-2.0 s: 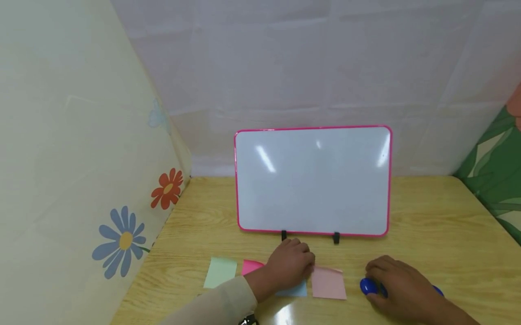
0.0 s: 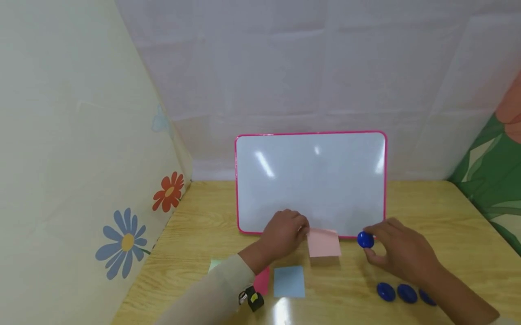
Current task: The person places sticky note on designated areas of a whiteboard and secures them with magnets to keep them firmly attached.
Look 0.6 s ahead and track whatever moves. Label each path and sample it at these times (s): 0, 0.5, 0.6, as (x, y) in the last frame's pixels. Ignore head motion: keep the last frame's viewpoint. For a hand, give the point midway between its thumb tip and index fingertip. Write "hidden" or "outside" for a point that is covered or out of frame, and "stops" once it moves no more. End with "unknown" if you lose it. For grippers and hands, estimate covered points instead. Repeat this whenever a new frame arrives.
light pink sticky note: (324, 243) (325, 232) (325, 229)
round blue magnet: (366, 239) (364, 228) (362, 226)
left hand: (299, 231) (301, 220) (301, 217)
right hand: (356, 243) (355, 231) (355, 230)

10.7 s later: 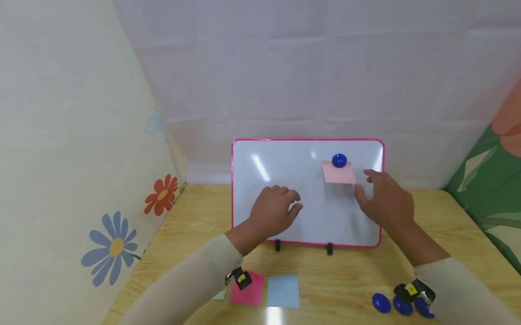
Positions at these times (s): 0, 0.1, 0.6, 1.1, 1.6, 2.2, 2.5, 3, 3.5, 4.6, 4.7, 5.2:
left hand: (291, 205) (288, 206) (277, 211) (274, 215) (271, 225) (269, 234) (267, 239) (266, 249) (264, 256) (263, 268) stops
right hand: (352, 180) (353, 183) (354, 198) (356, 208) (355, 219) (356, 229) (356, 236) (355, 246) (353, 257) (359, 272) (359, 274) (361, 281)

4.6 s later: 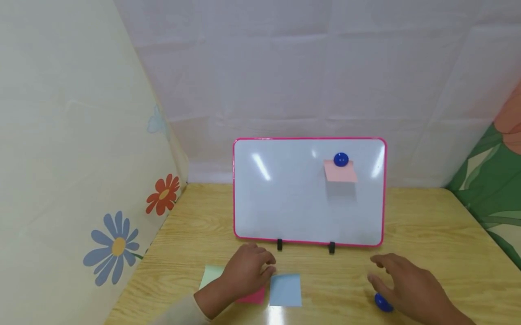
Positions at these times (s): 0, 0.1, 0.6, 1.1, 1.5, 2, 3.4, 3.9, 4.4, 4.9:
light blue sticky note: (286, 290) (286, 290) (286, 290) (286, 290) (286, 290) (286, 290) (285, 290) (283, 291) (284, 287) (284, 279)
round blue magnet: (383, 302) (383, 302) (383, 302) (383, 302) (383, 302) (384, 300) (383, 301) (381, 298) (376, 288) (373, 277)
right hand: (361, 271) (361, 273) (363, 280) (365, 290) (365, 297) (368, 303) (370, 306) (367, 302) (363, 291) (361, 280)

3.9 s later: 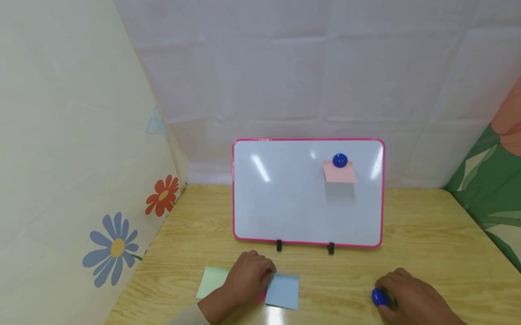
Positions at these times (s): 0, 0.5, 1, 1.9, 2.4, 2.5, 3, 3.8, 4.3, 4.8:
light blue sticky note: (282, 292) (284, 288) (284, 279) (284, 266) (285, 260) (285, 259) (284, 254) (285, 248) (286, 244) (286, 240)
round blue magnet: (380, 298) (376, 288) (372, 277) (364, 261) (360, 256) (360, 255) (357, 249) (352, 243) (350, 239) (348, 234)
left hand: (264, 275) (265, 271) (264, 262) (265, 250) (265, 246) (265, 245) (265, 240) (265, 234) (266, 231) (266, 227)
right hand: (367, 303) (363, 292) (360, 280) (353, 262) (350, 258) (350, 257) (348, 252) (344, 246) (339, 240) (337, 236)

